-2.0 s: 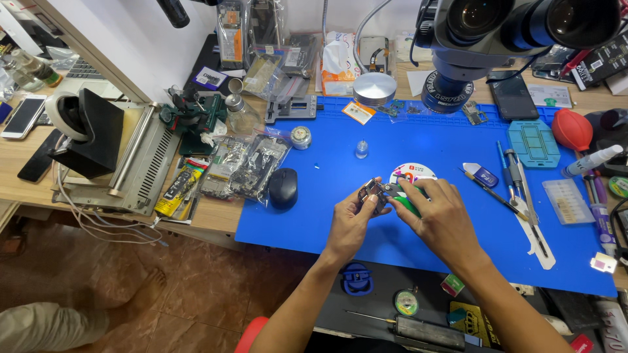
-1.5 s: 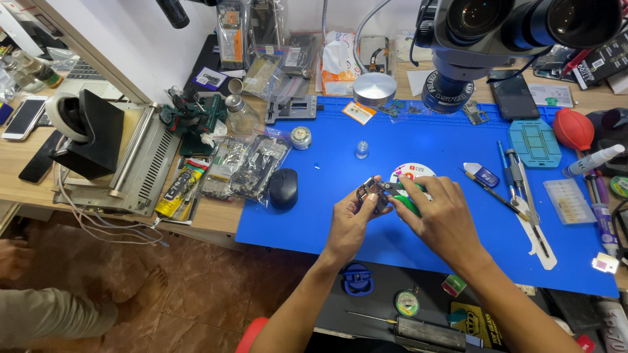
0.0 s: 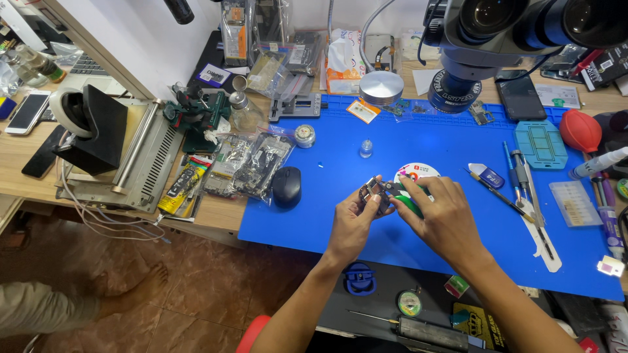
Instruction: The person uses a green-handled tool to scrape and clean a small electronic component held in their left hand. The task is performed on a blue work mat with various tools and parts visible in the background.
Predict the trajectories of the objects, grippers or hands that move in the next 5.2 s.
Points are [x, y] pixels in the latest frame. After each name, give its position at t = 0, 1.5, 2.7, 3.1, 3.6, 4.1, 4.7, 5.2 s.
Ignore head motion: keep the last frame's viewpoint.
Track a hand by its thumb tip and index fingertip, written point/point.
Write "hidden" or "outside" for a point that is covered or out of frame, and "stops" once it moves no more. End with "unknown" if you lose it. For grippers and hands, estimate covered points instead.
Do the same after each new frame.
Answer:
small phone circuit board: [374, 192] [375, 193] [377, 193] [369, 190] [357, 185] [356, 190] [351, 196] [352, 195]
green-handled cutting pliers: [405, 200] [408, 204] [407, 201] [397, 201] [385, 201] [383, 206] stops
left hand: [380, 196]/[383, 176] [380, 198]/[385, 179] [378, 198]/[384, 176] [373, 182]/[382, 173] [363, 177]/[371, 175] [358, 185]/[367, 179] [356, 191]/[363, 183] [359, 191]/[366, 183]
right hand: [395, 199]/[402, 178] [398, 203]/[404, 179] [395, 202]/[395, 184] [387, 198]/[397, 180] [376, 198]/[385, 183] [373, 202]/[381, 187] [372, 207]/[379, 191] [372, 207]/[380, 190]

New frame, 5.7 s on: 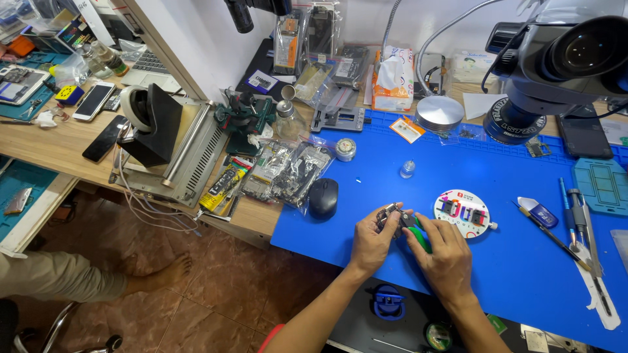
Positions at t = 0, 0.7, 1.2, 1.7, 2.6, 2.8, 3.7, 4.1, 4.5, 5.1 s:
small phone circuit board: [390, 215] [388, 215] [390, 216] [397, 217] [398, 219] [398, 219] [400, 225] [396, 220] stops
green-handled cutting pliers: [417, 233] [421, 234] [422, 235] [430, 237] [426, 236] [427, 237] [437, 233] [429, 240] [426, 237] [425, 235]
left hand: [398, 213]/[404, 204] [393, 209]/[400, 207] [392, 210]/[400, 206] [395, 210]/[406, 202] [404, 217]/[414, 202] [404, 217]/[414, 202] [404, 219]/[416, 210] [400, 217]/[413, 203] stops
right hand: [407, 230]/[417, 214] [410, 230]/[422, 214] [410, 230]/[422, 216] [417, 232]/[431, 213] [415, 230]/[426, 210] [415, 229]/[423, 210] [426, 233]/[419, 223] [416, 234]/[427, 211] [413, 230]/[427, 210] [408, 231]/[413, 216]

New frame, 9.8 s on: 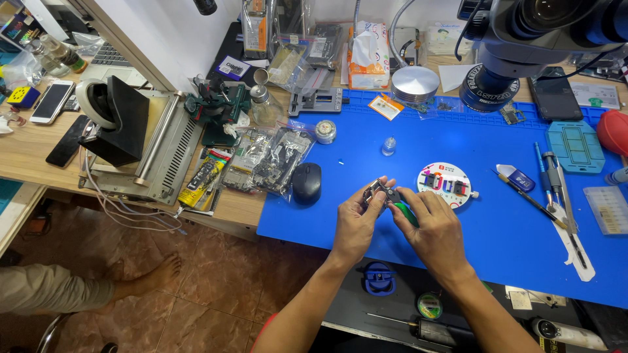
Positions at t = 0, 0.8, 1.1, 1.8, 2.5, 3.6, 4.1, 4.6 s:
green-handled cutting pliers: [403, 209] [410, 213] [410, 213] [409, 213] [416, 210] [413, 208] [414, 203] [414, 202]
right hand: [393, 206]/[399, 189] [397, 210]/[405, 189] [397, 209]/[404, 188] [395, 209]/[403, 188] [404, 209]/[412, 185] [404, 207]/[410, 189] stops

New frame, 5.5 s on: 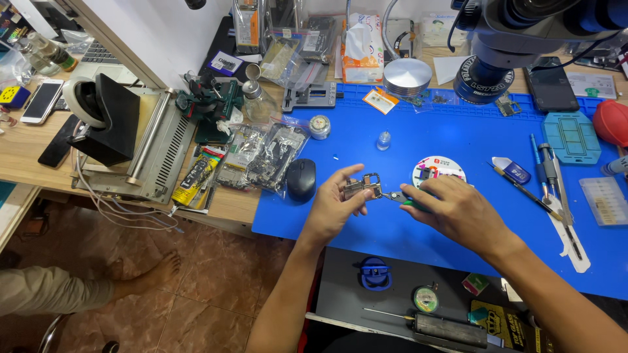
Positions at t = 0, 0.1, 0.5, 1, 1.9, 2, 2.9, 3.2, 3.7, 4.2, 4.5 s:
small phone circuit board: [361, 187] [362, 185] [364, 180] [364, 181] [368, 188] [367, 187] [373, 185] [376, 182] [377, 168] [376, 174] [376, 174]
left hand: [371, 193]/[364, 166] [368, 186]/[361, 165] [366, 173]/[373, 170] [367, 175]/[374, 170] [372, 182]/[380, 178] [371, 181]/[379, 178] [377, 179]/[384, 175] [381, 176]/[387, 172] [379, 169]/[382, 168] [376, 174]/[378, 175] [376, 174]/[378, 175]
right hand: [409, 206]/[405, 189] [407, 207]/[402, 192] [406, 205]/[404, 181] [403, 204]/[402, 181] [409, 206]/[401, 210] [407, 213]/[403, 196] [407, 209]/[410, 186] [409, 203]/[414, 183] [406, 197]/[412, 183] [405, 199]/[409, 180] [404, 200]/[407, 186]

